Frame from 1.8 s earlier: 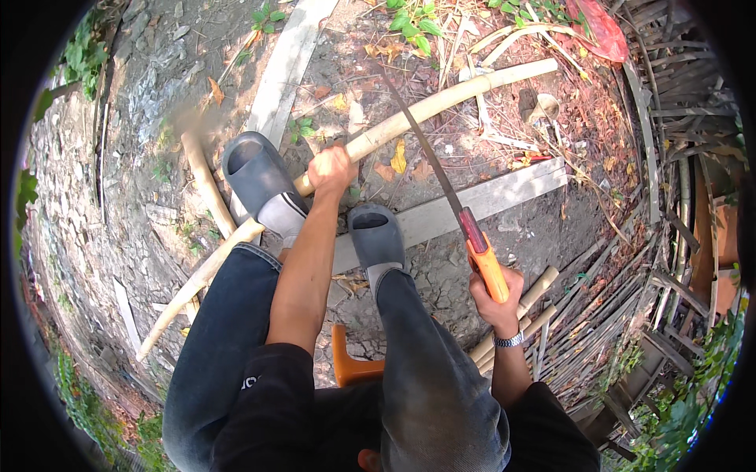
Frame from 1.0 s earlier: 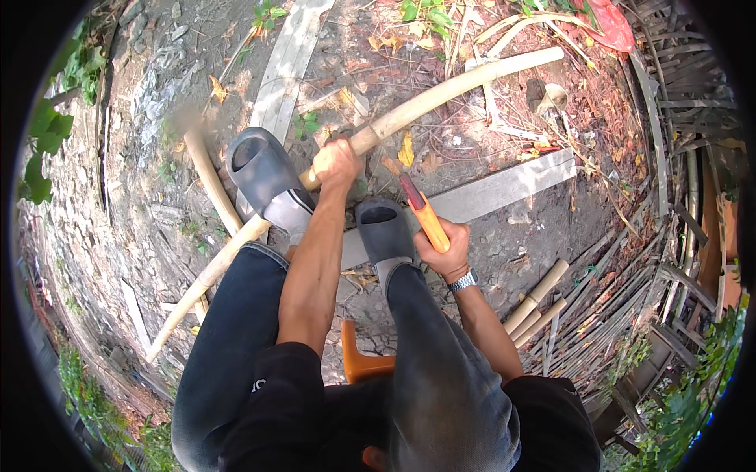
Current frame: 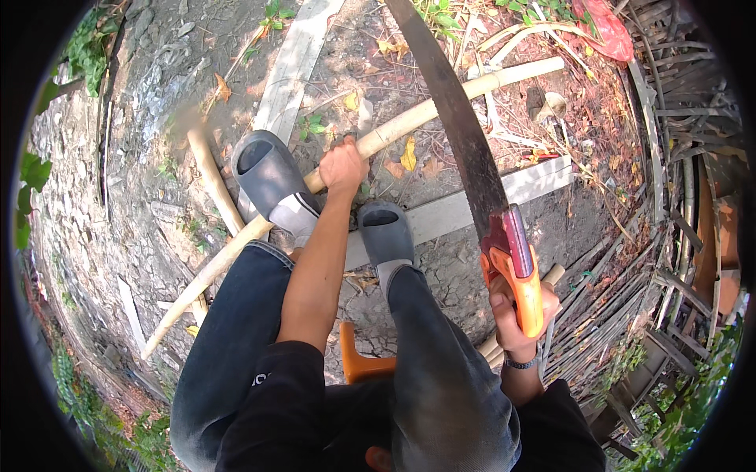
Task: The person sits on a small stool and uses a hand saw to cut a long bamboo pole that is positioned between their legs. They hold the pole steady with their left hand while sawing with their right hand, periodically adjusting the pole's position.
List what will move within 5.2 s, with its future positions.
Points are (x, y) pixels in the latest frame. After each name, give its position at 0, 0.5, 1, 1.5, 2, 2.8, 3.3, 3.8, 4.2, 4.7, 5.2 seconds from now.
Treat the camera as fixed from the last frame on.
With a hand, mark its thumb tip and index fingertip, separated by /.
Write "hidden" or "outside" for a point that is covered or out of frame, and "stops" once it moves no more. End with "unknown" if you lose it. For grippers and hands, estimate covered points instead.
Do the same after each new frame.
hand saw with orange handle: (482, 189) (428, 194) (429, 204) (427, 188) (415, 175) (505, 227) (423, 189) (433, 217) (443, 213) (414, 184) (429, 207)
right hand: (493, 297)/(494, 285) (452, 259)/(449, 252) (457, 271)/(457, 270) (457, 238)/(457, 234) (454, 240)/(452, 232) (557, 309)/(556, 316) (444, 250)/(445, 249) (462, 286)/(460, 284) (476, 272)/(476, 269) (439, 250)/(444, 251) (456, 274)/(457, 275)

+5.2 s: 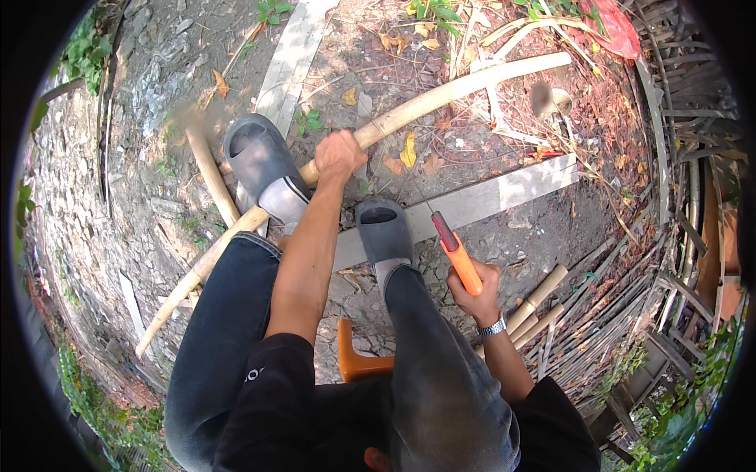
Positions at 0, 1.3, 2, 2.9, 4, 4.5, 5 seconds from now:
hand saw with orange handle: (428, 203) (444, 203) (441, 223) (432, 198) (415, 182) (426, 182) (417, 207)
right hand: (454, 273)/(455, 274) (466, 291)/(465, 287) (468, 294)/(468, 294) (469, 284)/(470, 282) (438, 250)/(441, 248) (457, 248)/(453, 239) (427, 262)/(430, 264)

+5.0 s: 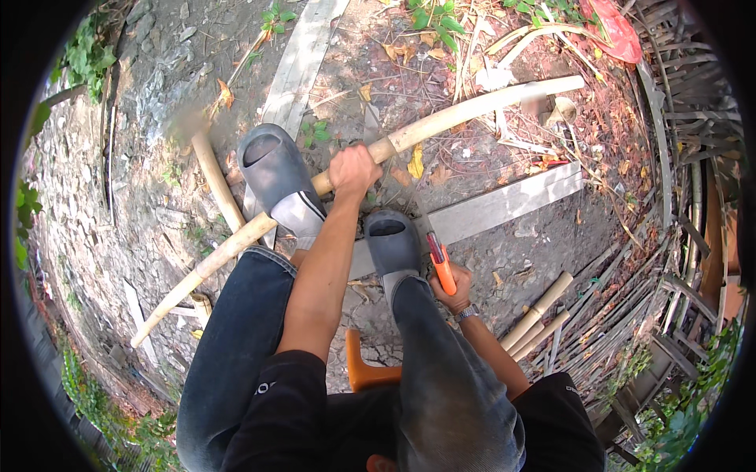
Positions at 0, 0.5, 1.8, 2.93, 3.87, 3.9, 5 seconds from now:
hand saw with orange handle: (424, 219) (427, 200) (502, 240) (420, 190) (450, 216) (443, 224) (456, 251)
left hand: (370, 166)/(363, 162) (370, 163)/(361, 157) (369, 160)/(355, 149) (366, 161)/(358, 156) (370, 168)/(367, 160) (371, 168)/(368, 160) (367, 173)/(361, 167)
right hand: (435, 274)/(438, 275) (450, 276)/(455, 275) (520, 336)/(517, 340) (442, 246)/(444, 247) (471, 291)/(471, 286) (468, 293)/(468, 289) (483, 328)/(484, 328)

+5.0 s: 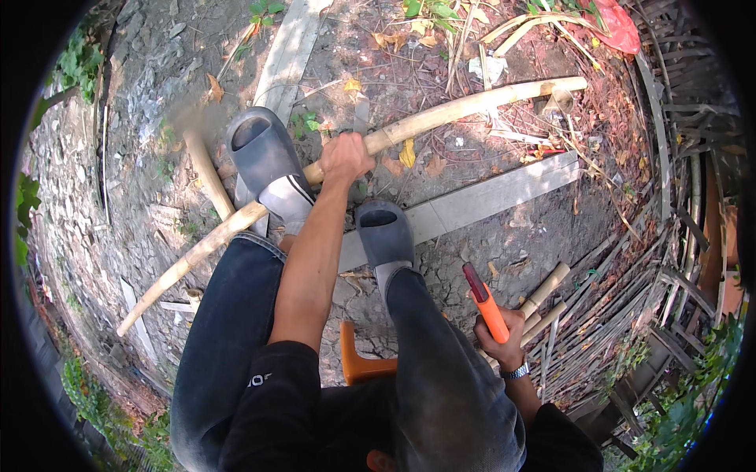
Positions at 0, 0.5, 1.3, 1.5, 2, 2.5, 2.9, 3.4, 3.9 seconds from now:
hand saw with orange handle: (451, 240) (453, 253) (433, 180) (460, 153) (449, 187) (450, 244) (445, 228) (418, 187) (440, 166)
left hand: (361, 160)/(355, 155) (365, 162)/(358, 157) (370, 154)/(360, 145) (368, 154)/(359, 142) (362, 152)/(360, 143) (371, 153)/(359, 147) (361, 146)/(357, 142) (368, 156)/(362, 149) (368, 146)/(359, 135)
right hand: (479, 319)/(480, 319) (466, 325)/(468, 323) (471, 238)/(468, 229) (502, 211)/(504, 209) (464, 264)/(465, 264) (472, 319)/(473, 323) (464, 302)/(463, 302) (432, 254)/(432, 252) (469, 239)/(472, 230)

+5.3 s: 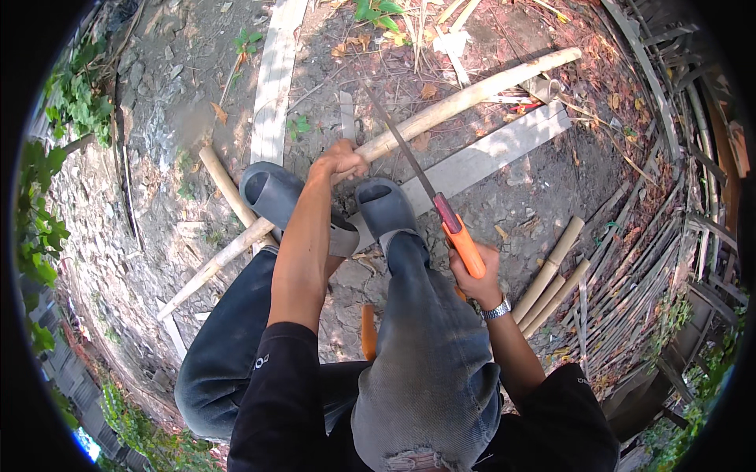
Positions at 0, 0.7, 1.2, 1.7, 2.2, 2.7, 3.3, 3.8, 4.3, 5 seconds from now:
hand saw with orange handle: (430, 190) (421, 190) (413, 190) (417, 194) (410, 166) (409, 187) (409, 180) (417, 194) (395, 153) (393, 141)
long bamboo pole: (369, 151) (360, 138) (358, 127) (362, 129) (364, 132) (365, 130) (361, 126) (364, 129) (367, 130) (374, 128)
left hand: (360, 170)/(358, 166) (364, 153)/(346, 142) (353, 143)/(342, 140) (354, 146)/(346, 141) (358, 145)/(349, 140) (357, 146)/(349, 140) (356, 143)/(347, 137) (356, 145)/(346, 138) (363, 144)/(354, 138) (369, 145)/(360, 139)
right hand: (450, 251)/(452, 253) (441, 253)/(442, 254) (430, 251)/(432, 251) (434, 258)/(436, 256) (430, 225)/(431, 225) (428, 252)/(431, 252) (430, 253)/(431, 253) (436, 258)/(439, 260) (411, 218)/(415, 217) (411, 209)/(417, 213)

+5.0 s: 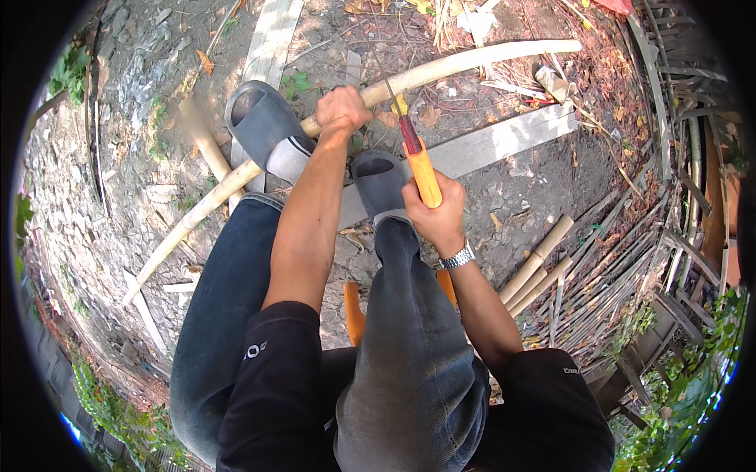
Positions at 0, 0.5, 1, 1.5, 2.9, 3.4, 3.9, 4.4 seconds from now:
hand saw with orange handle: (402, 114) (414, 173) (403, 127) (407, 127) (412, 154) (401, 174) (405, 136) (423, 185)
right hand: (415, 191)/(419, 196) (424, 225)/(425, 227) (421, 194)/(424, 199) (414, 202)/(418, 202) (427, 234)/(423, 221) (426, 247)/(430, 247) (415, 209)/(417, 201) (433, 253)/(434, 255)

